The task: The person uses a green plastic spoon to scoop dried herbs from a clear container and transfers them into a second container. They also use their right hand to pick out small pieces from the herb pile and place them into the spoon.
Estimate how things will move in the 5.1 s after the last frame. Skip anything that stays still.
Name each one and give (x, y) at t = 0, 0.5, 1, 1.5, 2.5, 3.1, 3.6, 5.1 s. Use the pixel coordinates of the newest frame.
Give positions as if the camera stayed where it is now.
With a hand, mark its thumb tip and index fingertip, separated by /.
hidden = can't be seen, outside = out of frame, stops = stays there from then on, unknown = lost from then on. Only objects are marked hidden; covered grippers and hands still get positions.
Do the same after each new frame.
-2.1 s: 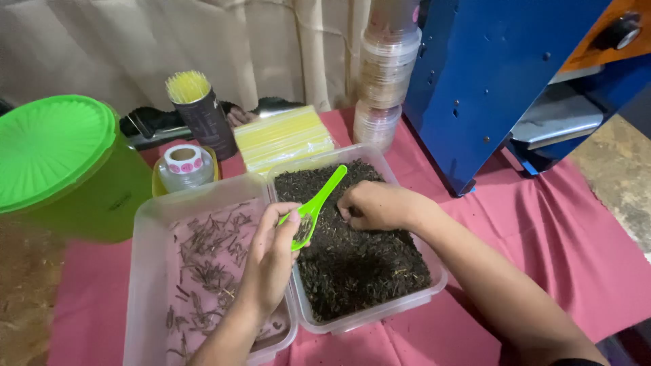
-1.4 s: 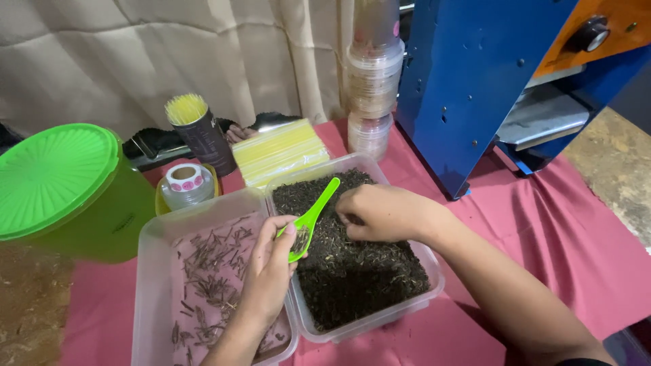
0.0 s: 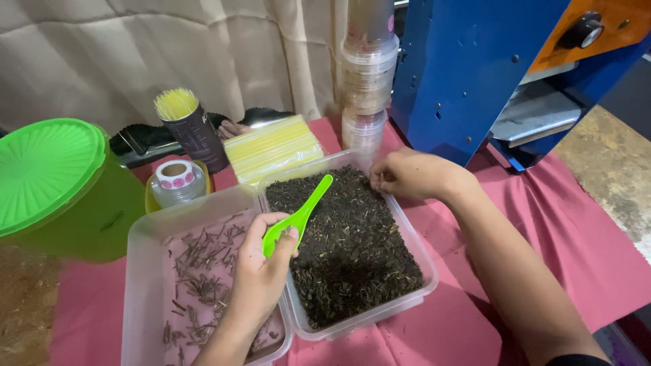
green plastic spoon: (299, 219) (298, 218) (299, 218) (298, 218) (300, 220) (310, 231) (306, 246) (319, 230)
left hand: (293, 231)/(291, 223) (294, 230)/(292, 223) (292, 228)/(293, 223) (291, 227)/(294, 224) (286, 227)/(294, 225) (290, 226)/(306, 236) (295, 229)/(313, 237) (303, 235)/(315, 232)
right hand: (386, 186)/(382, 194) (375, 188)/(376, 194) (381, 189)/(377, 196) (378, 193)/(373, 198) (371, 187)/(369, 189) (323, 224)/(333, 219) (308, 230)/(316, 230) (393, 234)/(391, 230)

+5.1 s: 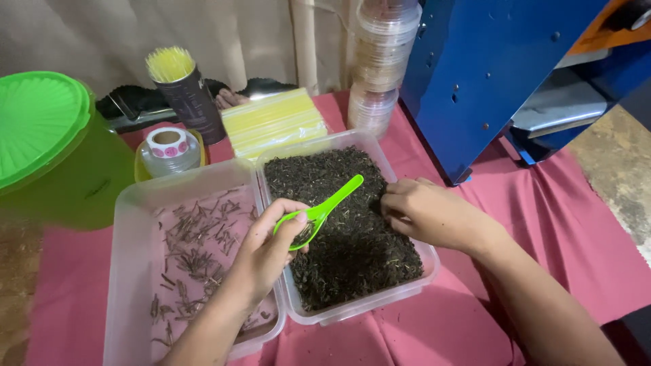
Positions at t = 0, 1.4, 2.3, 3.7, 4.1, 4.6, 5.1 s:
left hand: (301, 217)/(314, 215) (294, 216)/(310, 217) (296, 215)/(311, 219) (302, 218)/(314, 225) (301, 218)/(315, 228) (303, 219)/(316, 224) (304, 221)/(317, 219)
right hand: (394, 221)/(392, 217) (372, 216)/(374, 216) (396, 237)/(393, 235) (394, 234)/(393, 232) (403, 245)/(388, 244) (402, 244)/(399, 247) (405, 250)/(404, 241)

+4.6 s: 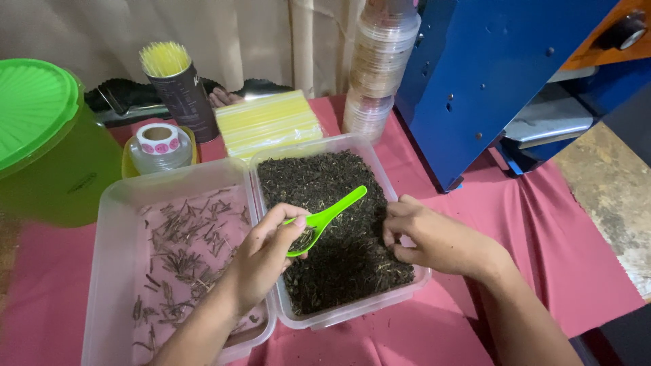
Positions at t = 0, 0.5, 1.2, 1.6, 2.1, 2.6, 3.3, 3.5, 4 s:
green plastic spoon: (320, 221) (322, 220) (322, 221) (323, 222) (321, 222) (315, 222) (306, 220) (310, 213) (298, 204)
left hand: (300, 221)/(312, 227) (301, 223)/(314, 222) (305, 226)/(315, 225) (306, 226)/(315, 225) (305, 228)/(313, 231) (299, 224)/(308, 232) (291, 214)/(305, 232) (297, 220)/(306, 222) (285, 214)/(291, 210)
right hand: (397, 249)/(394, 253) (399, 255)/(399, 247) (394, 253)/(399, 258) (380, 247)/(386, 249) (377, 259)/(379, 259) (331, 264)/(333, 264) (308, 226)/(317, 215) (342, 201)/(348, 194) (355, 161)/(356, 163)

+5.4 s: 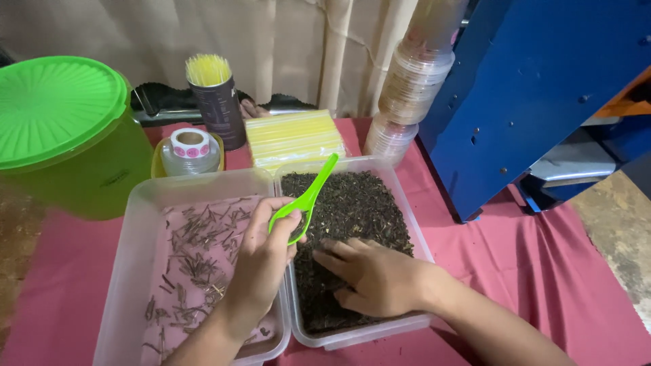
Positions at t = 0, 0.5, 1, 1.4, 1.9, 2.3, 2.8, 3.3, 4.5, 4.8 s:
green plastic spoon: (304, 202) (302, 201) (305, 201) (308, 202) (312, 205) (322, 214) (320, 212) (313, 209) stops
left hand: (295, 215)/(302, 208) (292, 213)/(300, 209) (292, 214)/(299, 208) (295, 214)/(300, 207) (299, 216)/(308, 212) (307, 220)/(318, 225) (307, 219)/(314, 220) (281, 209)/(307, 209) (269, 201)/(308, 206) (270, 201)/(308, 207)
right hand: (338, 295)/(315, 252) (342, 303)/(320, 262) (353, 207)/(354, 204) (356, 211)/(359, 209) (352, 209)/(359, 208) (347, 234)/(347, 230) (376, 179)/(380, 181) (359, 205)/(351, 200) (356, 203)/(352, 199) (353, 207)/(353, 199)

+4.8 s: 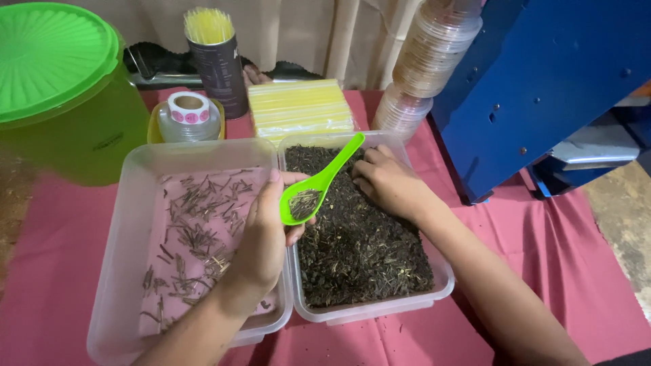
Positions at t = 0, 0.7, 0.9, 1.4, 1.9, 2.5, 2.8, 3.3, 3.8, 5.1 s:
green plastic spoon: (320, 182) (323, 184) (323, 184) (320, 186) (321, 186) (323, 218) (324, 222) (342, 205) (335, 197) (288, 159)
left hand: (274, 174)/(314, 182) (280, 177)/(316, 185) (281, 178)/(315, 186) (281, 180)/(311, 186) (289, 184)/(313, 192) (320, 199)/(333, 213) (323, 202)/(338, 216) (323, 203)/(334, 214) (320, 203)/(325, 201) (281, 184)/(282, 173)
right hand: (358, 184)/(358, 177) (353, 190)/(355, 174) (351, 183)/(350, 173) (348, 180)/(350, 173) (380, 184)/(381, 181) (349, 210)/(365, 211) (340, 212)/(355, 217) (408, 165)/(409, 162) (413, 157)/(415, 157) (362, 218)/(332, 217)

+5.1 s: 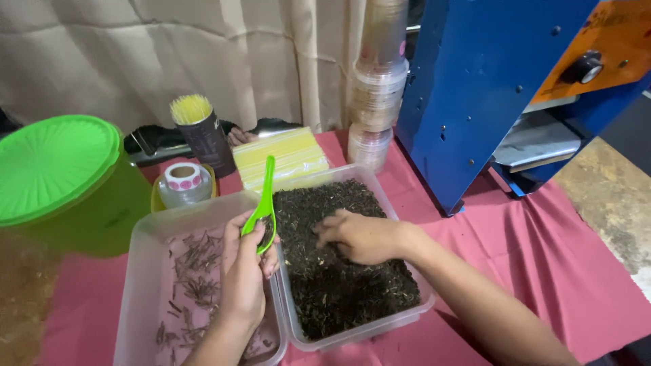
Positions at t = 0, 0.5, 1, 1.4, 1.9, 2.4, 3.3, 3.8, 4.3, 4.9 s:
right hand: (343, 245)/(317, 249) (305, 212)/(285, 206) (314, 204)/(293, 208) (327, 211)/(310, 213) (341, 211)/(328, 219) (342, 217)/(337, 221) (340, 217)/(341, 224) (345, 220)/(347, 227) (326, 212)/(335, 208) (304, 236)/(303, 234)

